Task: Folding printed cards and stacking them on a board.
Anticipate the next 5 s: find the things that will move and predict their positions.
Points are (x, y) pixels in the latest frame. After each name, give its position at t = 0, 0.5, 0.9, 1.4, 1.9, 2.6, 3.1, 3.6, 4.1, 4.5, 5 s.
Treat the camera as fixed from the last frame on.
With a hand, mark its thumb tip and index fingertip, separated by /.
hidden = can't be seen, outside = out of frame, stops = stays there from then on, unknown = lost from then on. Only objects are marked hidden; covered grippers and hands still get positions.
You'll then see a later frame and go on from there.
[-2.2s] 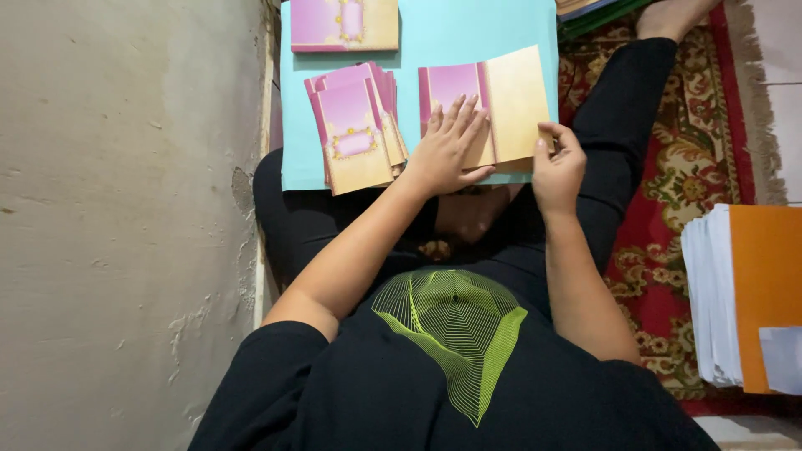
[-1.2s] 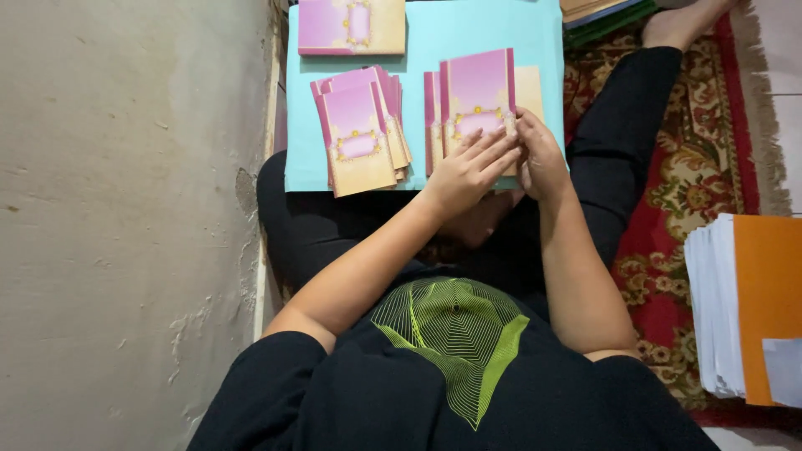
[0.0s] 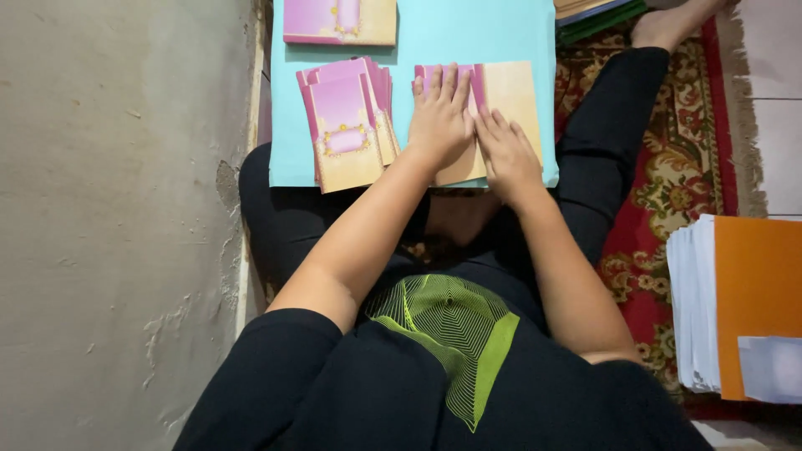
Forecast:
stack of folded pink and cream cards: (347, 125) (347, 125) (347, 125) (347, 125) (347, 125) (347, 125) (347, 125) (329, 118) (282, 124) (309, 100) (336, 113)
pink and cream printed card: (449, 124) (452, 123) (455, 125) (454, 125) (446, 131) (406, 115) (336, 105) (344, 106) hidden hidden hidden
left hand: (469, 113)/(462, 71) (471, 107)/(465, 70) (473, 101)/(477, 64) (481, 110)/(477, 75) (470, 123)/(465, 89) (392, 159)/(409, 116) (343, 155)/(349, 114) (279, 105)/(256, 100) (267, 127)/(249, 121) (325, 123)/(278, 95) (329, 129)/(315, 107)
right hand: (479, 145)/(477, 116) (474, 107)/(473, 71) (497, 163)/(492, 127) (489, 130)/(486, 97) (480, 127)/(475, 94) (485, 104)/(476, 95) (479, 113)/(478, 90) (360, 140)/(381, 96) (323, 152)/(340, 109) (362, 128)/(356, 109) (373, 133)/(361, 97)

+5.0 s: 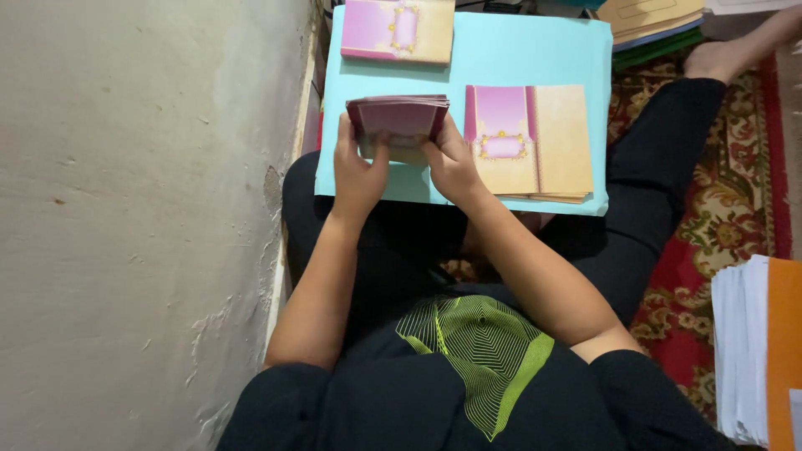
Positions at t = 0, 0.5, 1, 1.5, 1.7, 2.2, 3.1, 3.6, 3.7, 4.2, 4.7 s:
stack of folded pink and cream cards: (399, 123) (391, 129) (408, 142) (389, 140) (389, 138) (383, 148) (392, 144) (403, 114) (413, 114) (391, 131) (389, 136)
left hand: (386, 138)/(375, 117) (386, 147)/(370, 119) (379, 157)/(374, 134) (353, 147)/(346, 139) (354, 146)/(347, 138) (354, 151)/(350, 145) (357, 141)/(355, 136) (387, 124)/(287, 98) (400, 138)/(354, 102) (378, 138)/(354, 112) (479, 148)/(474, 120)
right hand: (424, 145)/(417, 110) (420, 147)/(413, 110) (406, 149)/(377, 99) (435, 162)/(434, 108) (447, 143)/(472, 76) (372, 141)/(374, 133) (446, 125)/(452, 127) (424, 130)/(419, 123) (429, 138)/(429, 128) (427, 158)/(434, 120) (586, 162)/(603, 149)

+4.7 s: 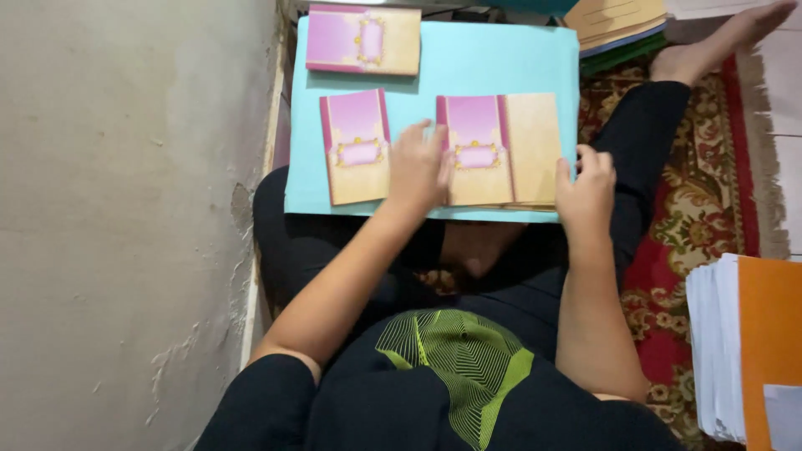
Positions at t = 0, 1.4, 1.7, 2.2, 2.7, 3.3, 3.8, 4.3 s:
pink and cream printed card: (499, 149) (487, 131) (474, 142) (472, 151) (468, 150) (473, 148) (474, 147) (476, 157)
left hand: (451, 155)/(445, 127) (520, 189)/(533, 174) (500, 181)/(508, 161) (493, 143)/(498, 108) (490, 138)/(489, 105) (496, 130)/(507, 97) (498, 125)/(500, 91) (495, 141)/(494, 107)
right hand: (559, 163)/(574, 149) (545, 144)/(510, 139) (508, 161)/(504, 158) (506, 181)/(496, 154) (508, 182)/(495, 148) (512, 197)/(500, 159) (510, 176)/(504, 141) (503, 140)/(498, 110)

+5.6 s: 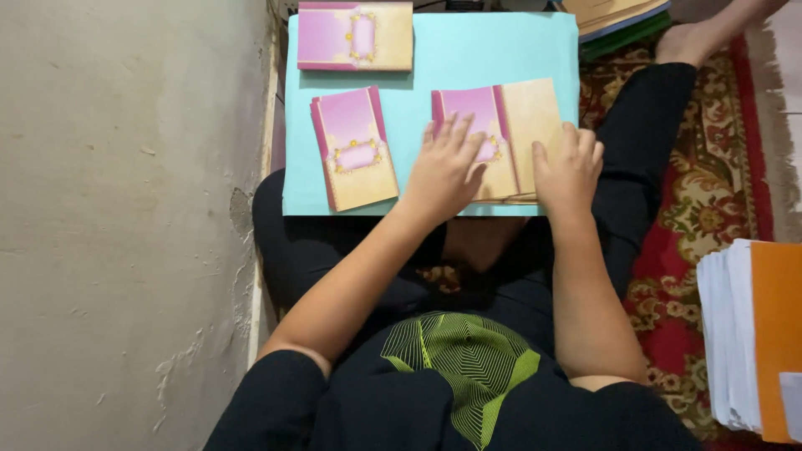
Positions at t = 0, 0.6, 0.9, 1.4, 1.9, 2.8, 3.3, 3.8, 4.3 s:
pink and cream printed card: (499, 140) (496, 140) (498, 140) (498, 119) (476, 143) (468, 148) stops
left hand: (482, 167)/(483, 132) (502, 167)/(499, 131) (506, 166)/(498, 131) (523, 173)/(541, 146) (501, 170)/(504, 152) (490, 132)/(491, 95) (492, 133)/(491, 96) (497, 129)/(496, 93) (505, 221)/(499, 154)
right hand: (532, 147)/(562, 124) (532, 157)/(558, 133) (549, 153)/(561, 118) (532, 150)/(520, 144) (512, 163)/(502, 150) (506, 169)/(497, 135) (504, 127)/(497, 94) (508, 175)/(504, 138) (506, 127)/(502, 92)

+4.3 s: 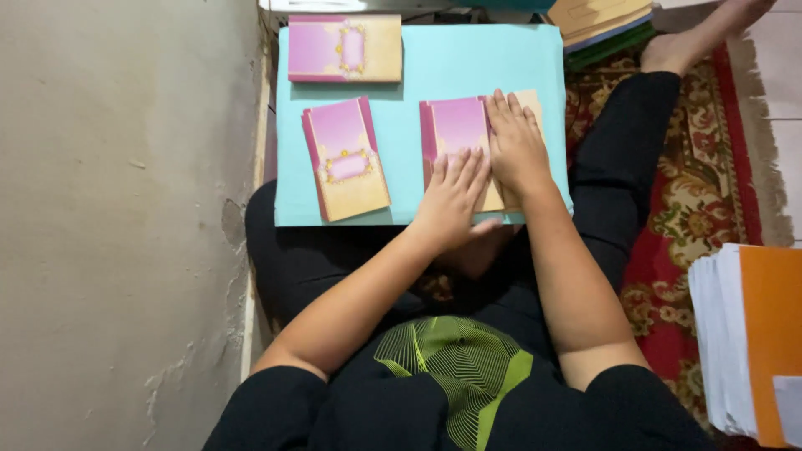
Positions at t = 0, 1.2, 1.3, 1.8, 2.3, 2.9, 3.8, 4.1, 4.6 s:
pink and cream printed card: (461, 154) (353, 159) stops
pink and cream printed card: hidden (483, 153) (483, 153) (485, 150) (490, 138) (455, 151) stops
left hand: (497, 225)/(489, 159) (473, 176)/(473, 144) (490, 183)/(486, 147) (498, 205)/(493, 149) (469, 181)/(496, 141) (468, 207)/(485, 168) (472, 141)/(474, 101) (472, 140)/(474, 100) (479, 132)/(484, 93)
right hand: (495, 132)/(490, 98) (517, 130)/(513, 117) (520, 148)/(529, 128) (534, 160)/(547, 139) (536, 162)/(543, 135) (484, 172)/(486, 145) (487, 153)/(477, 115) (492, 191)/(480, 156) (490, 182)/(489, 146)

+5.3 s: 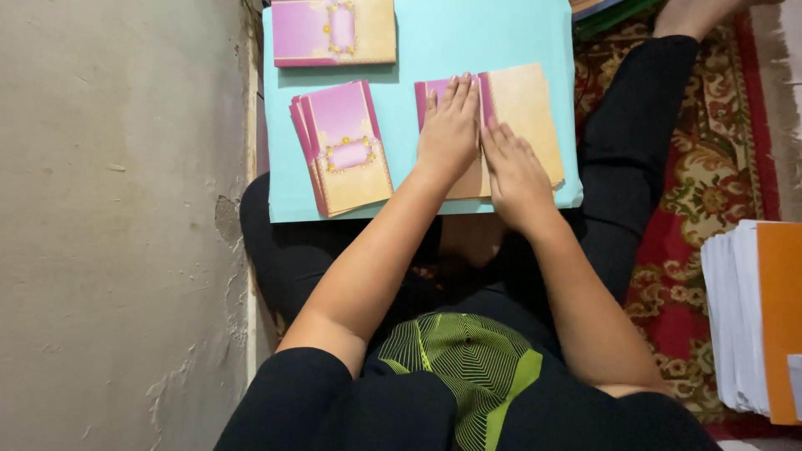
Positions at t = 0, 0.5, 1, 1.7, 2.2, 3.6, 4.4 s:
pink and cream printed card: (451, 138) (458, 139) (369, 124) (344, 142) stops
pink and cream printed card: hidden hidden (489, 133) (489, 133) (489, 133) (456, 134) (459, 138)
left hand: (476, 120)/(471, 83) (497, 204)/(490, 146) (387, 172)/(411, 138) (488, 167)/(489, 125) (499, 199)/(497, 135) (487, 204)/(498, 170) (475, 133)/(480, 94)
right hand: (489, 165)/(483, 127) (497, 124)/(492, 82) (505, 118)/(494, 88) (522, 144)/(557, 124) (557, 144)/(561, 114) (495, 151)/(493, 123) (488, 144)/(485, 108)

